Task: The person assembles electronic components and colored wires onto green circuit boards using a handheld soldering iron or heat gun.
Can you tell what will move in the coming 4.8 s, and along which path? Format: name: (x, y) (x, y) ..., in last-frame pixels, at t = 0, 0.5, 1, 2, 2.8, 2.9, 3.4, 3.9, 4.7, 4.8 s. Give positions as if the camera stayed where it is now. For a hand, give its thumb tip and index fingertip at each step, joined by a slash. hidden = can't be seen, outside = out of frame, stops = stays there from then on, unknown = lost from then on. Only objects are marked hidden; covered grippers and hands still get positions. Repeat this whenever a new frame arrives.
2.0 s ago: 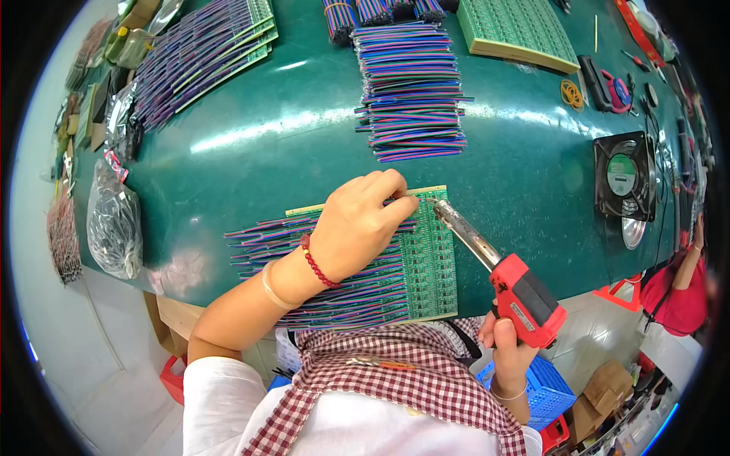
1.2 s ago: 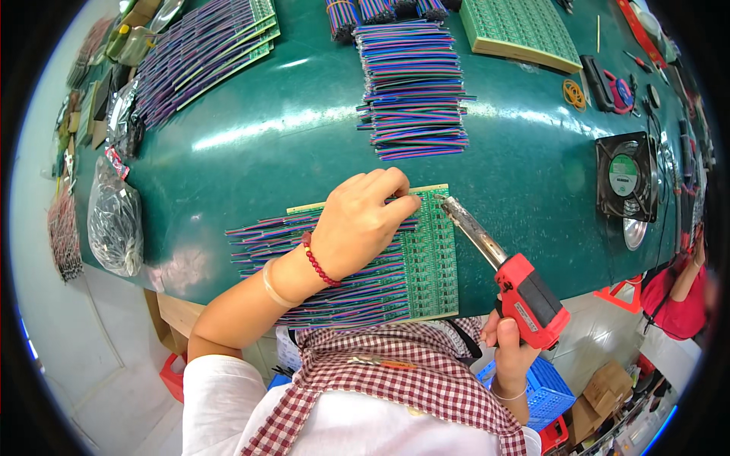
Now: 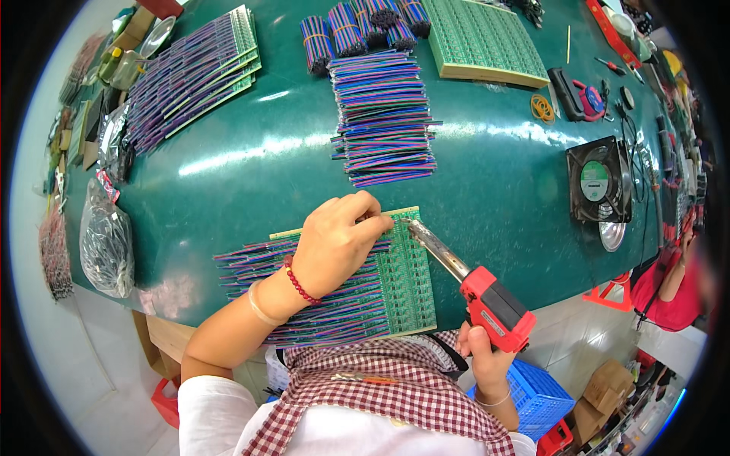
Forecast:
red soldering gun: (485, 295) (479, 293) (488, 292) (515, 309) (507, 299) (499, 300) (494, 300) (472, 286) (441, 288) (434, 286)
left hand: (376, 230)/(385, 225) (375, 230)/(384, 225) (377, 231)/(383, 226) (374, 252)/(374, 246) (380, 243)/(384, 236) (380, 244)/(387, 236) (378, 243)/(386, 235) (360, 243)/(370, 240) (393, 337)/(395, 336) (386, 333)/(389, 327)
right hand: (465, 330)/(464, 323) (459, 330)/(462, 318) (475, 324)/(475, 304) (501, 341)/(496, 315) (494, 334)/(489, 311) (488, 334)/(484, 311) (480, 334)/(478, 312) (458, 325)/(453, 311) (414, 345)/(433, 297) (412, 343)/(431, 297)

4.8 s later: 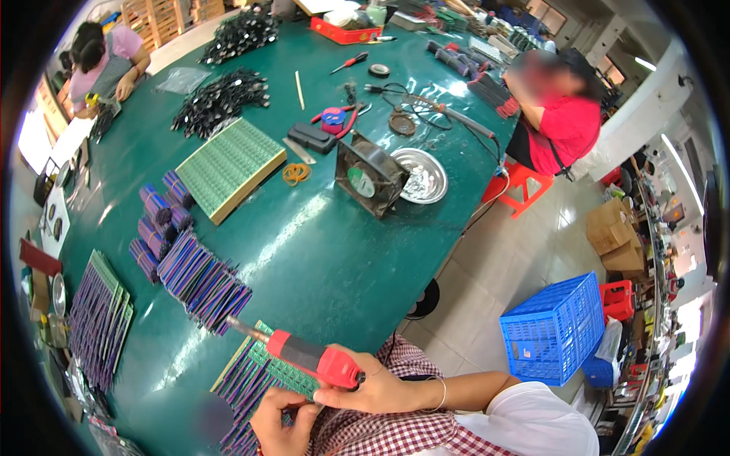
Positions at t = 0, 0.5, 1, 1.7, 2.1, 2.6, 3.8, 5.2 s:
red soldering gun: (301, 356) (367, 314) (369, 326) (375, 325) (375, 327) (377, 328) (386, 324) (379, 330)
multicolored ribbon wire: hidden (255, 339) (259, 337) (259, 338) (259, 339) (259, 339) (248, 354) hidden
multicolored ribbon wire: hidden hidden hidden hidden hidden hidden (285, 364) (262, 353)
left hand: (310, 403)/(304, 399) (263, 348)/(261, 342) (266, 354)/(266, 342) (266, 353)/(266, 342) (268, 353)/(266, 343) (268, 354)/(266, 344) (287, 368)/(278, 368) (275, 355)/(272, 350)
right hand: (317, 399)/(310, 363) (376, 347)/(368, 330) (378, 353)/(373, 339) (384, 354)/(378, 340) (383, 357)/(377, 346) (383, 356)/(377, 347) (389, 355)/(381, 337) (385, 359)/(380, 343)

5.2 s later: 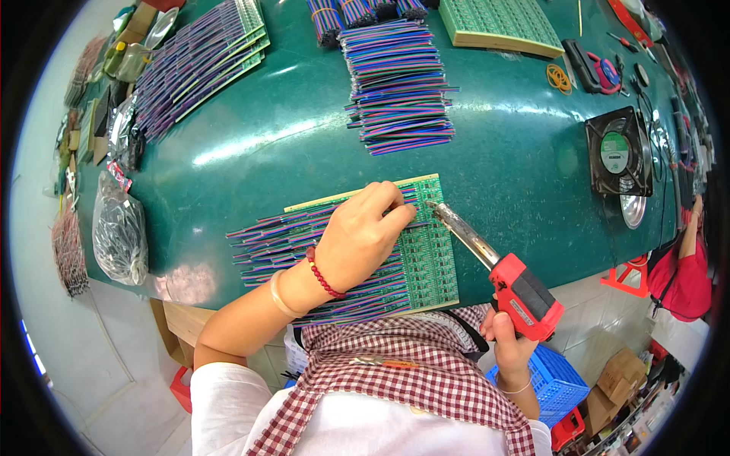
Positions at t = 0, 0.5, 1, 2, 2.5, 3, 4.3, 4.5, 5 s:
red soldering gun: (513, 283) (512, 285) (512, 287) (499, 274) (522, 274) (531, 270) (535, 237) (522, 235) (508, 240)
left hand: (400, 220)/(407, 215) (401, 220)/(408, 215) (403, 220)/(409, 214) (384, 212)/(392, 211) (389, 233)/(386, 224) (387, 217)/(383, 208) (439, 272)/(442, 269) (448, 289)/(452, 288) (438, 309)/(441, 311)
right hand: (497, 314)/(500, 293) (496, 317)/(497, 297) (494, 318)/(495, 301) (484, 306)/(493, 294) (504, 307)/(506, 298) (515, 303)/(516, 285) (501, 293)/(516, 264) (483, 294)/(504, 253) (466, 304)/(476, 279)

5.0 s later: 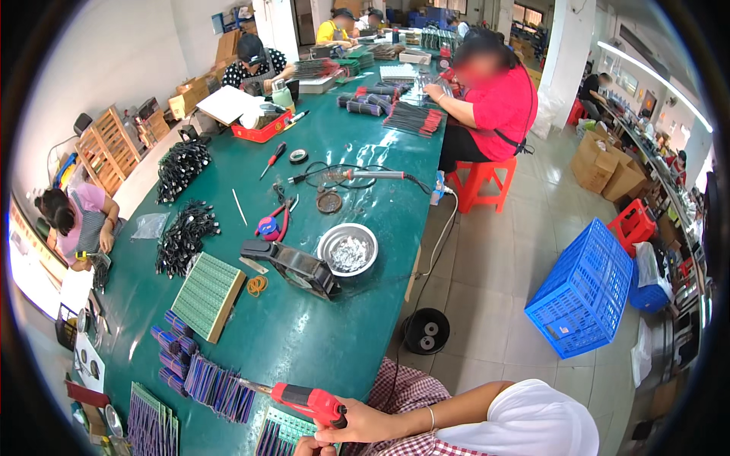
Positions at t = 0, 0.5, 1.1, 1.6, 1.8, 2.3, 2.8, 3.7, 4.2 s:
red soldering gun: (300, 399) (369, 251) (332, 362) (362, 388) (362, 391) (368, 392) (370, 392) (374, 395) (375, 397)
left hand: (330, 448)/(332, 447) (320, 454)/(319, 449) (300, 447)/(294, 446) (293, 433)/(287, 428) stops
right hand: (317, 439)/(318, 423) (368, 302)/(367, 299) (345, 396)/(335, 373) (373, 409)/(366, 397) (374, 412)/(367, 401) (380, 411)/(380, 406) (382, 414)/(385, 415) (386, 416)/(387, 417) (386, 419)/(388, 419)

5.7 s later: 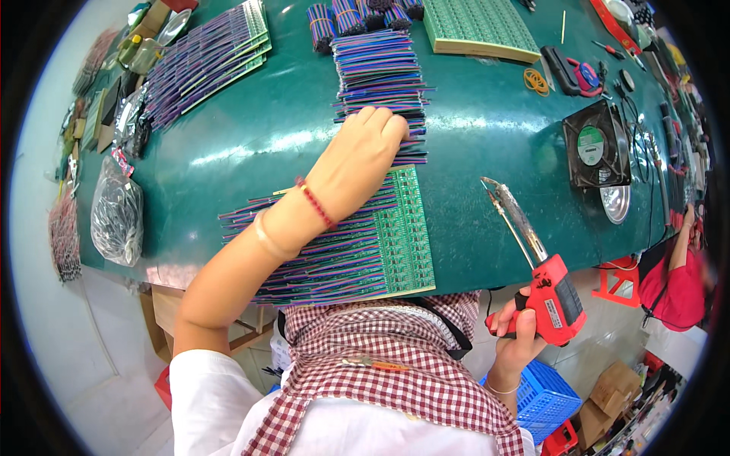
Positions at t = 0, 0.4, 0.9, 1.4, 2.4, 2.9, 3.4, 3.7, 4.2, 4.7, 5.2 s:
red soldering gun: (551, 286) (549, 288) (506, 295) (489, 291) (493, 297) (489, 297) (518, 290) (544, 287) (542, 296) (496, 297) (496, 300)
multicolored ribbon wire: (404, 140) (389, 179) (371, 216) (372, 218) (374, 218) (374, 220) (375, 220) hidden hidden hidden hidden
multicolored ribbon wire: hidden hidden hidden hidden hidden hidden hidden hidden (412, 146) (375, 227) (376, 229)
left hand: (392, 145)/(396, 139) (386, 199)/(398, 188) (377, 225)/(393, 215) (376, 227)/(394, 216) (376, 228)/(394, 216) (378, 229)/(395, 218) (377, 229)/(393, 219) (399, 176)/(403, 165) (402, 154)/(398, 150) (378, 235)/(396, 223) (379, 237)/(395, 226)
right hand: (529, 309)/(527, 287) (528, 311)/(524, 289) (485, 323)/(486, 299) (471, 318)/(471, 302) (469, 325)/(467, 325) (469, 325)/(466, 318) (501, 319)/(494, 292) (526, 319)/(516, 285) (521, 330)/(516, 292) (479, 327)/(478, 306) (476, 328)/(470, 324)

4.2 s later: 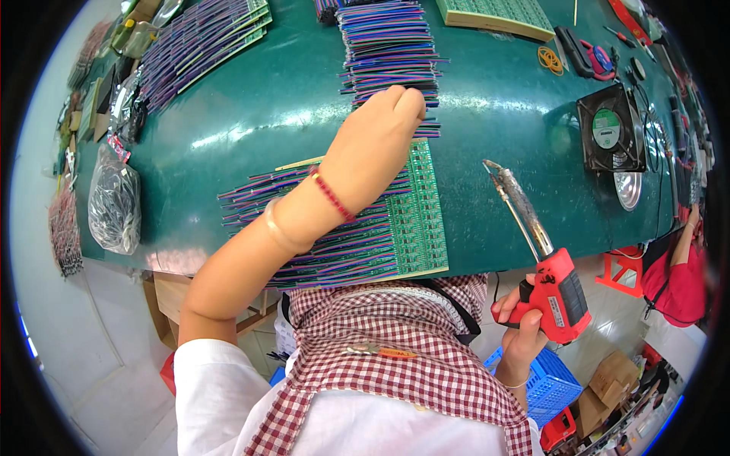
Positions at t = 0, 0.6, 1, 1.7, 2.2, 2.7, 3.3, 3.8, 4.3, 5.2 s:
red soldering gun: (557, 280) (508, 280) (508, 284) (503, 288) (503, 290) (503, 291) (507, 291) (505, 289) (515, 289) (548, 286)
multicolored ribbon wire: (422, 119) (383, 205) (384, 207) (385, 208) (386, 209) (385, 209) (388, 210) (389, 211) (391, 211) hidden
left hand: (412, 127)/(408, 123) (386, 213)/(405, 201) (388, 216)/(405, 203) (388, 217)/(405, 204) (387, 218)/(406, 205) (387, 218)/(406, 205) (389, 221)/(405, 207) (389, 223)/(405, 207) (391, 222)/(406, 207) (416, 131)/(413, 127)
right hand: (536, 316)/(529, 275) (491, 311)/(489, 289) (488, 313)/(481, 307) (484, 317)/(480, 312) (483, 319)/(477, 317) (483, 319)/(477, 317) (485, 320)/(478, 319) (483, 317)/(479, 316) (493, 317)/(485, 304) (530, 312)/(524, 282)

